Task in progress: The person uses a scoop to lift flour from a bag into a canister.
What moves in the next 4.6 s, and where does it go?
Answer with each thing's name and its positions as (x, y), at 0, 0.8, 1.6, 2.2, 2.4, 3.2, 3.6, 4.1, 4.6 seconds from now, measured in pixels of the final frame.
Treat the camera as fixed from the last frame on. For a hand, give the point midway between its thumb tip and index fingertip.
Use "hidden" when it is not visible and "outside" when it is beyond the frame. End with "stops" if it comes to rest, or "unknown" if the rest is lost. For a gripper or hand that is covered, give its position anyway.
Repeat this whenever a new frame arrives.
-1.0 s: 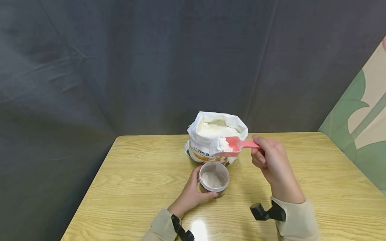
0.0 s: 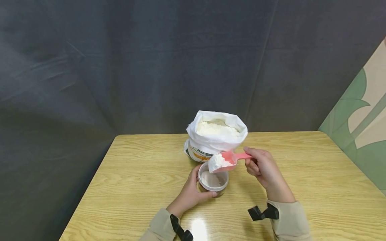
pink plastic scoop: (231, 159) (227, 166) (225, 168) (225, 168) (226, 168) (237, 165) (251, 139) (245, 122) (234, 125)
right hand: (251, 156) (243, 161) (238, 165) (239, 165) (240, 165) (254, 160) (273, 137) (267, 119) (248, 119)

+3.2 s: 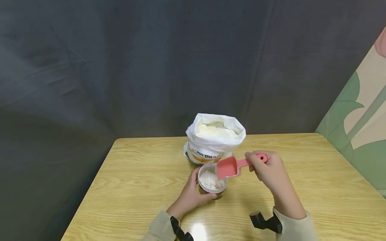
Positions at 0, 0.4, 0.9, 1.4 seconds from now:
pink plastic scoop: (236, 165) (249, 140) (243, 123) (233, 126)
right hand: (252, 160) (270, 137) (264, 120) (246, 121)

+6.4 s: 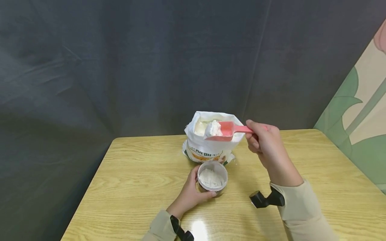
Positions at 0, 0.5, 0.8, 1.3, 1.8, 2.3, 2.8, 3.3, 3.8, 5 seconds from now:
pink plastic scoop: (231, 131) (233, 147) (232, 154) (229, 160) (226, 166) (224, 167) (222, 169) (223, 167) (226, 167) (239, 159)
right hand: (251, 130) (255, 148) (253, 155) (248, 157) (242, 161) (238, 163) (236, 165) (238, 165) (240, 166) (256, 156)

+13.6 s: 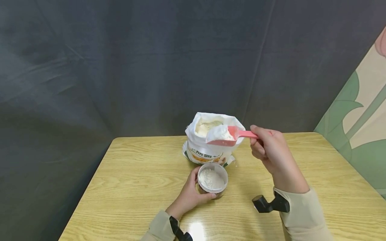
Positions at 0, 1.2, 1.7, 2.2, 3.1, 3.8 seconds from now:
pink plastic scoop: (232, 135) (229, 161) (225, 167) (222, 171) (220, 173) (219, 173)
right hand: (255, 135) (249, 159) (243, 162) (236, 166) (233, 169) (229, 170)

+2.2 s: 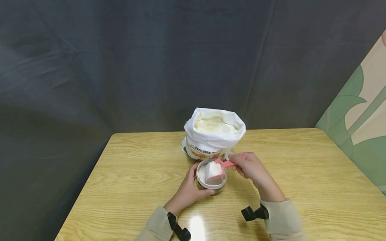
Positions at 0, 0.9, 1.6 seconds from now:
right hand: (235, 163) (232, 166) (228, 167)

